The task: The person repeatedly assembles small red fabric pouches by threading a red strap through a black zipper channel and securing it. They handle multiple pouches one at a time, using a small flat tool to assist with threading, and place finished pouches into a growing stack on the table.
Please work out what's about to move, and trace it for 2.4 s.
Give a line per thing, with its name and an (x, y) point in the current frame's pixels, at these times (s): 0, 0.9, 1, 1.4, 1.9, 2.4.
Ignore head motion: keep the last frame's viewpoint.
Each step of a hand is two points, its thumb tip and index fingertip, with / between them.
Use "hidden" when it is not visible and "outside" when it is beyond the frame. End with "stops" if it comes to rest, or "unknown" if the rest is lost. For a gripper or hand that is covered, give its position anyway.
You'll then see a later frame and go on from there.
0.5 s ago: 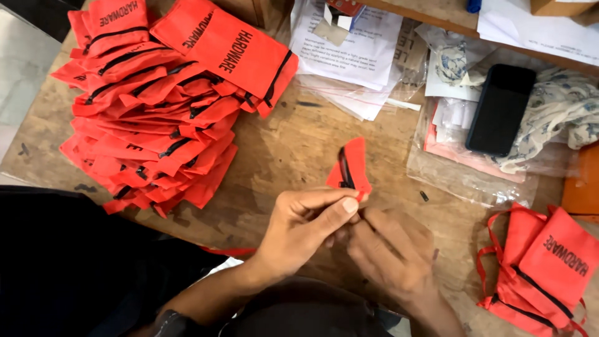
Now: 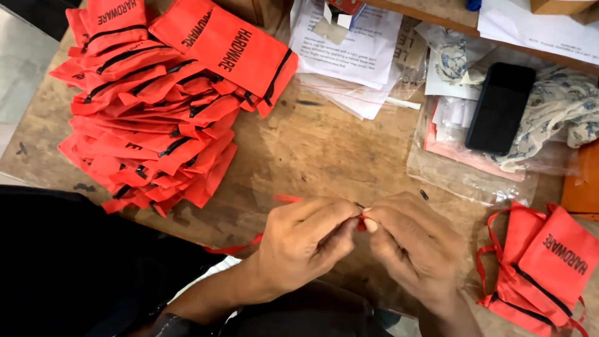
red fabric zipper pouch: (359, 221) (351, 229) (350, 224) (353, 210) (349, 205) (374, 142)
red fabric strap: (251, 243) (256, 238) (242, 252) (320, 241) (370, 219) (366, 217)
left hand: (353, 225)/(356, 211) (359, 218)/(356, 209) (354, 220)/(353, 212) (355, 211)/(362, 215) (357, 223)/(360, 221) (348, 233)/(354, 231)
right hand: (366, 219)/(373, 210) (361, 232)/(358, 216) (359, 230)/(359, 217) (371, 221)/(392, 205) (405, 214)/(409, 208) (426, 180)/(410, 152)

